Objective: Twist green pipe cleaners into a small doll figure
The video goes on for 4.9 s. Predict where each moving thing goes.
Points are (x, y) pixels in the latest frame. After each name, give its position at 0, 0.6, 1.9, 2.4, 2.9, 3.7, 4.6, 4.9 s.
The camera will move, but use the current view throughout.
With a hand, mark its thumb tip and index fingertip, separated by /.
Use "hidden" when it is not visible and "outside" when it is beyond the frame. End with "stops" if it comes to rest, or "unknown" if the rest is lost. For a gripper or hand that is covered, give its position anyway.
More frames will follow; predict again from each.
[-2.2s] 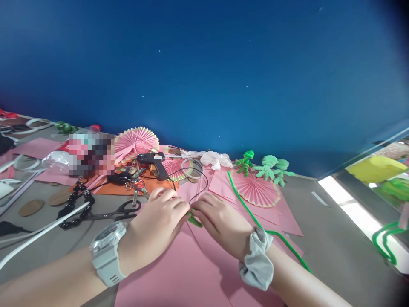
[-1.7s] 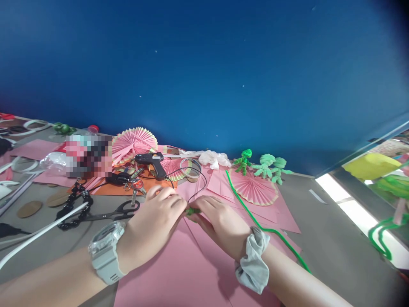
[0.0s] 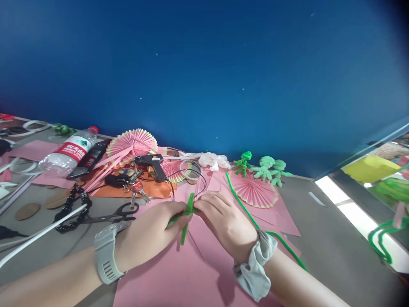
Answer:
green pipe cleaner doll figure: (186, 216) (193, 218) (170, 251) (184, 229) (183, 227) (181, 215) (180, 219) (183, 211)
long green pipe cleaner: (259, 229) (259, 229) (259, 229) hidden hidden (239, 217) stops
left hand: (189, 214)/(189, 223) (179, 218)/(184, 219) unknown
right hand: (200, 210)/(191, 207) (203, 215)/(195, 222) (196, 230)/(192, 234) unknown

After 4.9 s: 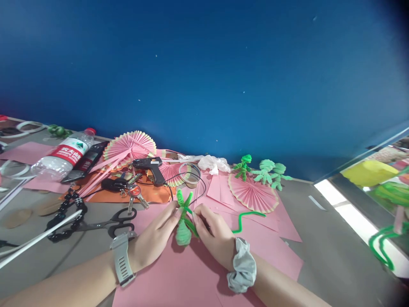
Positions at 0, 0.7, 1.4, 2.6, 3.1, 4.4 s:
green pipe cleaner doll figure: (183, 220) (181, 230) (184, 264) (184, 219) (182, 218) (181, 261)
long green pipe cleaner: (239, 227) (238, 229) (217, 236) (220, 230) (225, 254) (232, 254)
left hand: (184, 216)/(194, 209) (182, 225)/(191, 218) (194, 243)/(197, 261) (182, 213)/(189, 213) (180, 212)/(182, 221) (195, 240)/(198, 253)
right hand: (195, 216)/(198, 226) (190, 222)/(192, 231) (208, 246)/(203, 256) (196, 211)/(203, 226) (195, 213)/(198, 229) (196, 235)/(204, 243)

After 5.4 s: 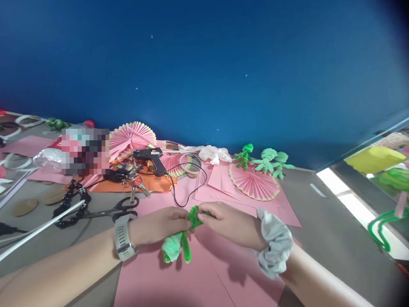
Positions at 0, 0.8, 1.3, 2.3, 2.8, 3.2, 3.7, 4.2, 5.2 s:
green pipe cleaner doll figure: (181, 235) (186, 220) (183, 219) (193, 213) (179, 221) (178, 224) (169, 237) (182, 224) (183, 226)
long green pipe cleaner: (206, 214) (195, 205) (195, 206) (205, 206) (197, 214) (193, 218) (186, 232) (202, 218) (191, 215)
left hand: (196, 223)/(197, 230) (191, 205)/(192, 217) (189, 200)/(193, 222) (182, 219)/(192, 220) (188, 216)/(187, 227) (186, 214)/(184, 227) (182, 225)/(180, 242) (187, 210)/(194, 220) (191, 203)/(193, 233)
right hand: (201, 215)/(201, 226) (201, 201)/(193, 203) (197, 208)/(191, 205) (201, 211)/(198, 215) (194, 216)/(191, 216) (195, 222)/(194, 222) (192, 231)/(194, 232) (189, 218)/(196, 222) (204, 219)/(192, 213)

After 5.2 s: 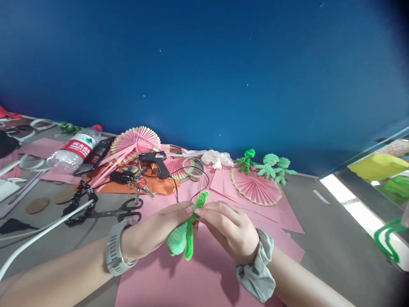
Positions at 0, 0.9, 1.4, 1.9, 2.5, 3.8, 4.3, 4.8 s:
green pipe cleaner doll figure: (187, 227) (184, 221) (189, 220) (191, 221) (196, 216) hidden (191, 244) (187, 227)
long green pipe cleaner: (196, 217) (197, 210) (198, 208) (202, 210) (251, 255) (202, 200) (238, 240) (200, 210)
left hand: (196, 205)/(197, 234) (198, 214)/(194, 229) (190, 203)/(193, 221) (191, 205)/(199, 218) (194, 214)/(199, 219) unknown
right hand: (207, 221)/(196, 215) (204, 214)/(191, 204) (204, 211)/(197, 207) (204, 212)/(199, 208) (198, 217)/(201, 217) (204, 198)/(208, 209) (203, 222)/(207, 226) (206, 210)/(199, 215)

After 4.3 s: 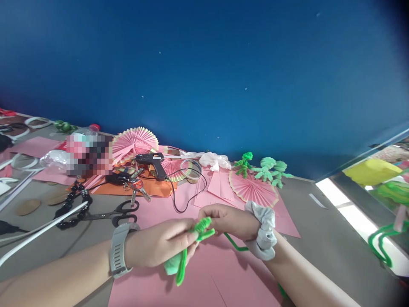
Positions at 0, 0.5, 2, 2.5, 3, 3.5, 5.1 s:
green pipe cleaner doll figure: (186, 248) (183, 230) (179, 231) (181, 215) (178, 229) (175, 217) (175, 212)
long green pipe cleaner: (234, 244) (196, 212) (227, 262) (192, 213) (225, 242) (192, 218) (190, 209)
left hand: (199, 229)/(200, 244) (192, 214)/(188, 230) (191, 217)/(190, 233) (187, 209)/(180, 220) (190, 220)/(187, 235) (189, 204)/(184, 223) (184, 203)/(176, 216)
right hand: (199, 225)/(203, 229) (202, 213)/(195, 217) (194, 227)/(199, 243) (199, 216)/(198, 224) (199, 217)/(203, 232) (192, 233)/(185, 241) (199, 218)/(194, 220)

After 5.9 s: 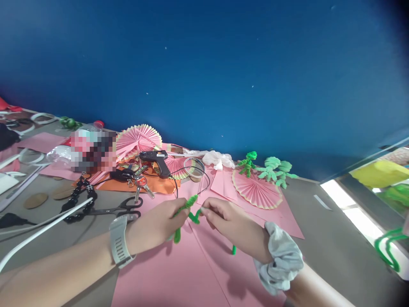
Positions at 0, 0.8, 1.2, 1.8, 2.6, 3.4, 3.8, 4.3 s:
green pipe cleaner doll figure: (183, 215) (176, 214) (185, 228) (175, 208) (179, 212) (185, 214) (178, 215) (176, 209)
long green pipe cleaner: (199, 214) (191, 211) (201, 228) (187, 201) (194, 210) (198, 212) (192, 205) (196, 200)
left hand: (190, 208)/(185, 220) (186, 198)/(178, 211) (198, 215)/(196, 230) (185, 196)/(179, 206) (189, 202)/(189, 211) (190, 206)/(187, 219) (186, 199)/(183, 215) (189, 194)/(176, 208)
right hand: (205, 207)/(207, 219) (206, 231)/(191, 226) (207, 219)/(207, 231) (203, 224)/(188, 205) (201, 229)/(191, 224) (207, 206)/(204, 222) (208, 227)/(192, 211) (207, 209)/(195, 211)

